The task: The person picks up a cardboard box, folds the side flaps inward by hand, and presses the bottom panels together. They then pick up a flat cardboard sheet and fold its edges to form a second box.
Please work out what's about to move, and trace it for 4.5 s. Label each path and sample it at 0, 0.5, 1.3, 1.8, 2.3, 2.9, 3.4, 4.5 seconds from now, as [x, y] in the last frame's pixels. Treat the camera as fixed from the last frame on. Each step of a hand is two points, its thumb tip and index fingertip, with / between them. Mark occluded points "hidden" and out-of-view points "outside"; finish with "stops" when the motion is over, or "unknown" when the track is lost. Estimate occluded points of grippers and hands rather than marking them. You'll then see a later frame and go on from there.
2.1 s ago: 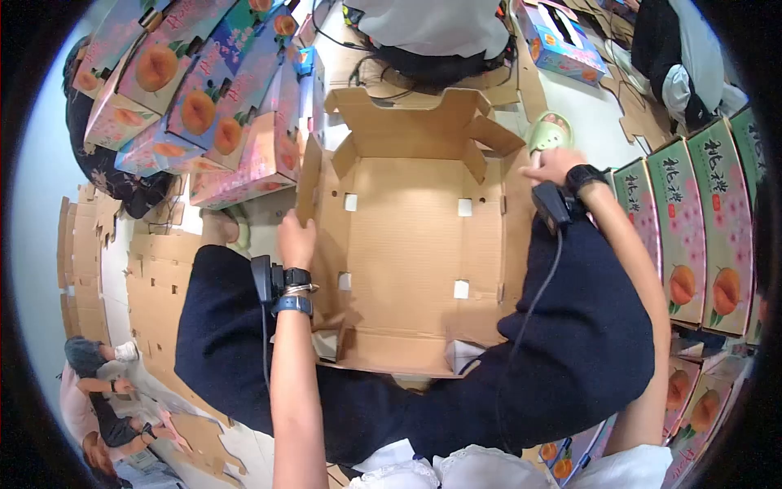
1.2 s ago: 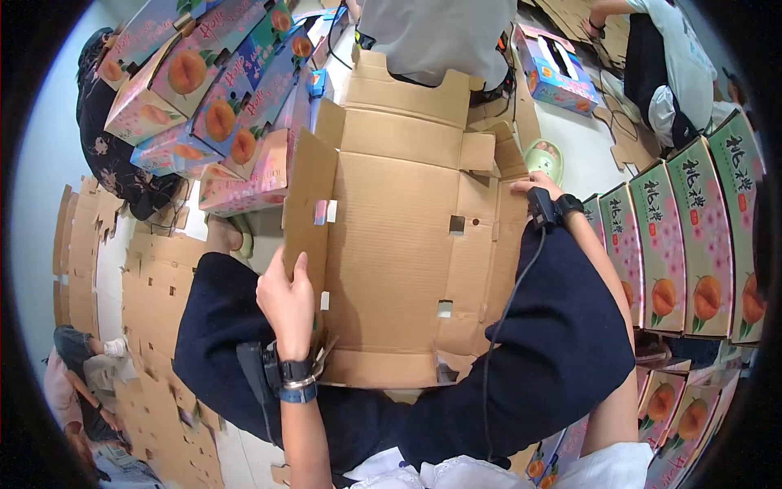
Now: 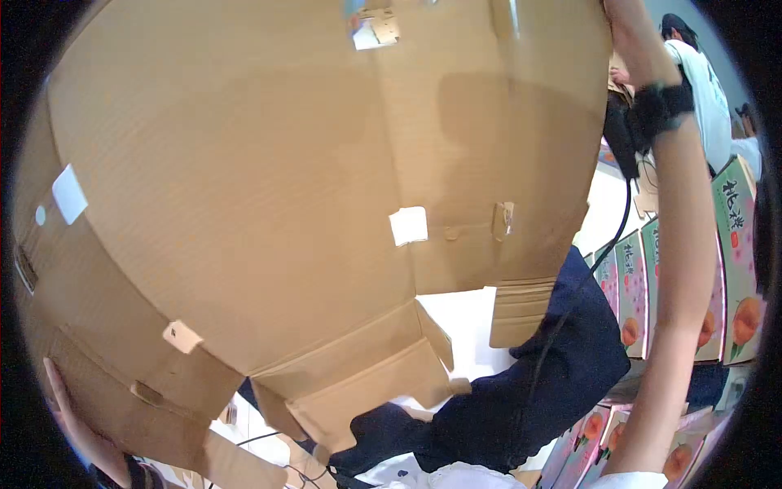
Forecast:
unfolded brown cardboard box: [269, 183] [194, 288] [153, 293] [179, 304] [184, 276] stops
blue and orange peach-print box: [238, 28] [238, 28] [238, 28] [238, 28] [238, 28] [272, 5] [255, 14] [305, 42]
right hand: outside [269, 216]/[263, 181] [166, 203]/[171, 188] [238, 247]/[232, 236] [248, 120]/[240, 112] outside outside [375, 6]/[384, 19]

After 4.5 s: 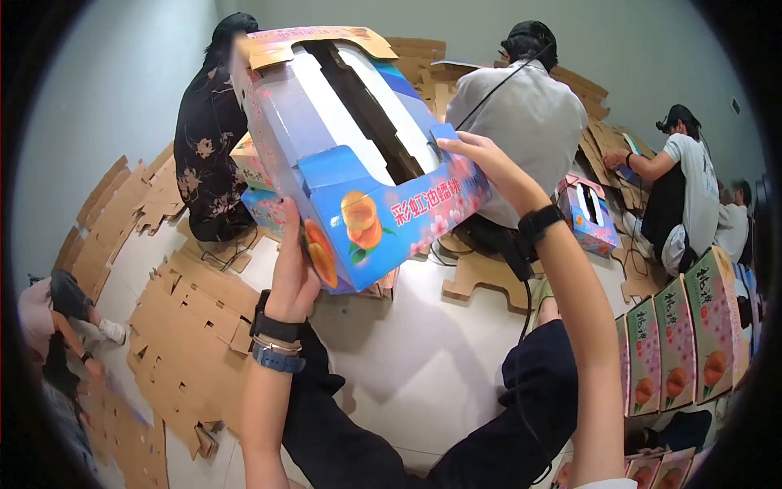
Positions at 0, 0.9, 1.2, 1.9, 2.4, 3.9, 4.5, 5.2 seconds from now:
blue and orange peach-print box: [360, 153] [471, 329] [460, 366] [449, 367] [448, 371] [445, 364] stops
left hand: [289, 203]/[324, 194] [421, 348]/[422, 320] [398, 393]/[406, 370] [403, 311]/[405, 302] [401, 328]/[425, 313] [401, 338]/[412, 336] [403, 335]/[411, 336] [405, 330]/[410, 330]
right hand: [442, 142]/[441, 148] [522, 365]/[521, 380] [512, 381]/[517, 390] [487, 323]/[495, 321] [493, 335]/[499, 318] [485, 326]/[485, 298] [482, 325]/[482, 306] [486, 314]/[486, 301]

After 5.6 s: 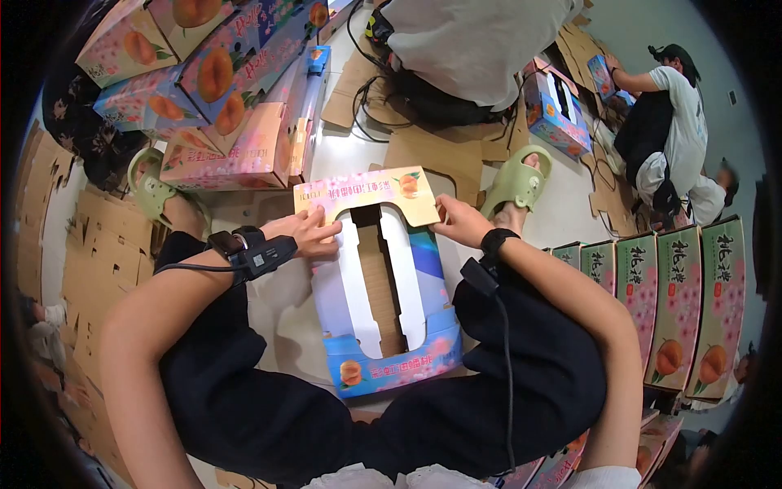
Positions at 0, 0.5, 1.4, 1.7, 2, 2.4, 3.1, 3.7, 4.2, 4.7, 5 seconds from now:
blue and orange peach-print box: [381, 281] [388, 290] [390, 297] [389, 297] [391, 293] [391, 294] [393, 288] [399, 274] [382, 243] [368, 244] [359, 240]
left hand: [318, 242]/[327, 243] [322, 240]/[349, 239] [344, 256]/[341, 252] [341, 257]/[340, 258] [345, 254]/[342, 260] [343, 254]/[341, 256] [331, 270]/[327, 264] [365, 318]/[380, 315] [349, 282]/[350, 275] [342, 265]/[341, 261] [324, 259]/[325, 255]
right hand: [434, 222]/[439, 206] [462, 251]/[467, 243] [354, 237]/[340, 214] [343, 251]/[348, 221] [347, 243]/[354, 232] [347, 243]/[355, 232] [430, 228]/[417, 202] [459, 177]/[458, 178] [453, 129]/[447, 126] [414, 235]/[401, 228] [419, 297]/[414, 295]

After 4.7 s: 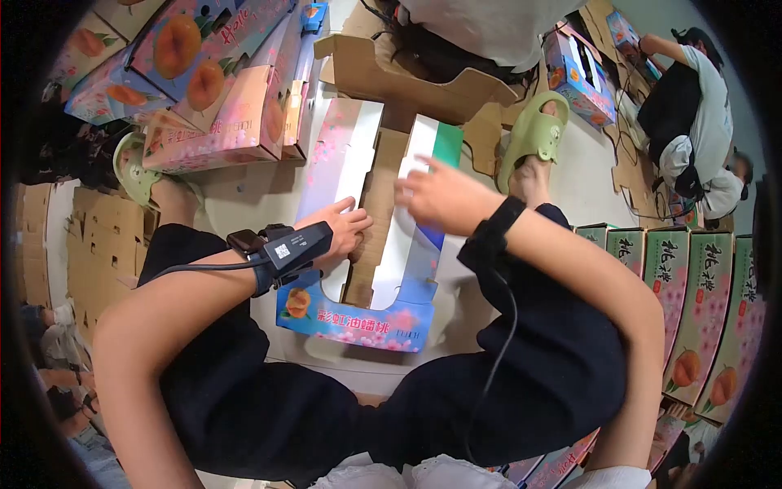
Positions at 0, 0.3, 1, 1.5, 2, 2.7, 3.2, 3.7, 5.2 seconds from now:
blue and orange peach-print box: [373, 220] [363, 216] [356, 215] [355, 218] [355, 216] [354, 217] [354, 220] [383, 223] [385, 225]
left hand: [343, 245]/[342, 239] [324, 237]/[324, 232] [313, 235]/[319, 228] [313, 233]/[319, 228] [315, 234]/[320, 229] [314, 238]/[314, 234] [307, 242]/[331, 231] [304, 271]/[354, 218] unknown
right hand: [424, 212]/[409, 203] [430, 282]/[424, 279] [397, 302]/[401, 300] [388, 297]/[412, 296] [388, 298]/[413, 296] [388, 298]/[405, 302] [395, 301]/[430, 297] [452, 293]/[467, 277] [305, 305]/[325, 298]

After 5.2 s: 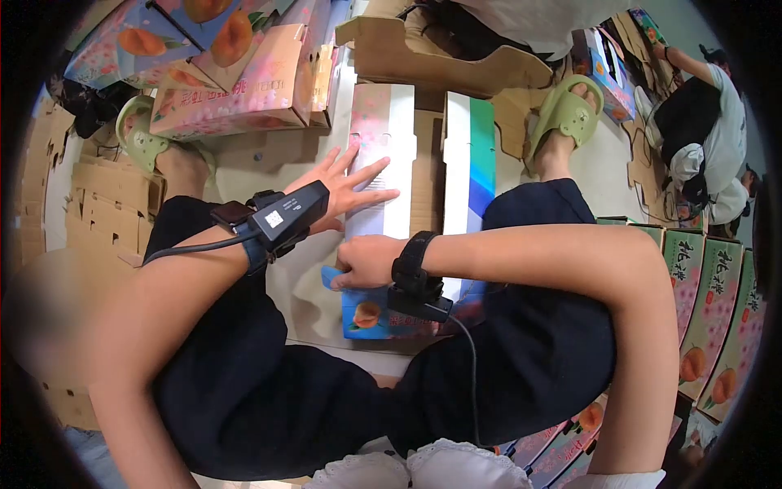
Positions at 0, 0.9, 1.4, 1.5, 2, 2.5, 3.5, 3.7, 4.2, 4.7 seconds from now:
blue and orange peach-print box: [422, 202] [432, 207] [435, 215] [434, 216] [435, 220] [423, 217] [428, 217] [427, 217] [419, 214] [428, 213]
right hand: [335, 285]/[355, 277] [365, 377]/[365, 348] [452, 244]/[445, 229] [469, 239]/[466, 226] [523, 209]/[531, 205] [493, 167]/[481, 146] [458, 275]/[451, 264] [467, 309]/[455, 303] [492, 306]/[485, 305] [516, 171]/[491, 145]

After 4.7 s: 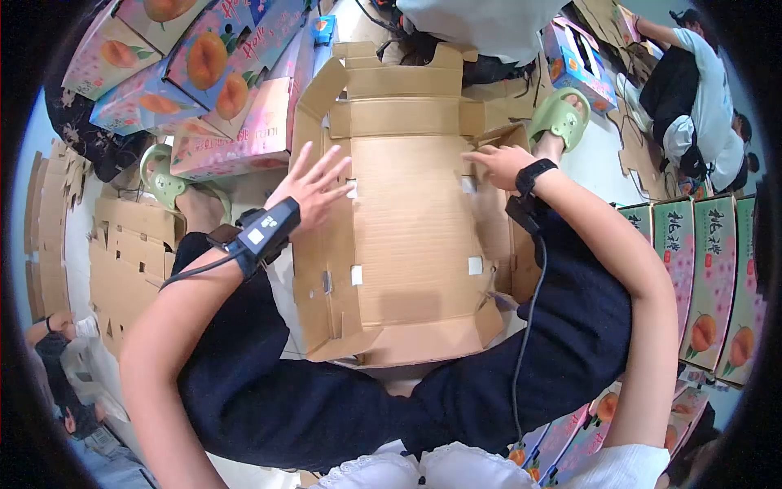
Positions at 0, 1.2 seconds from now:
left hand: [328, 208]/[354, 185] [314, 196]/[312, 161]
right hand: [493, 177]/[467, 158] [512, 176]/[517, 175]

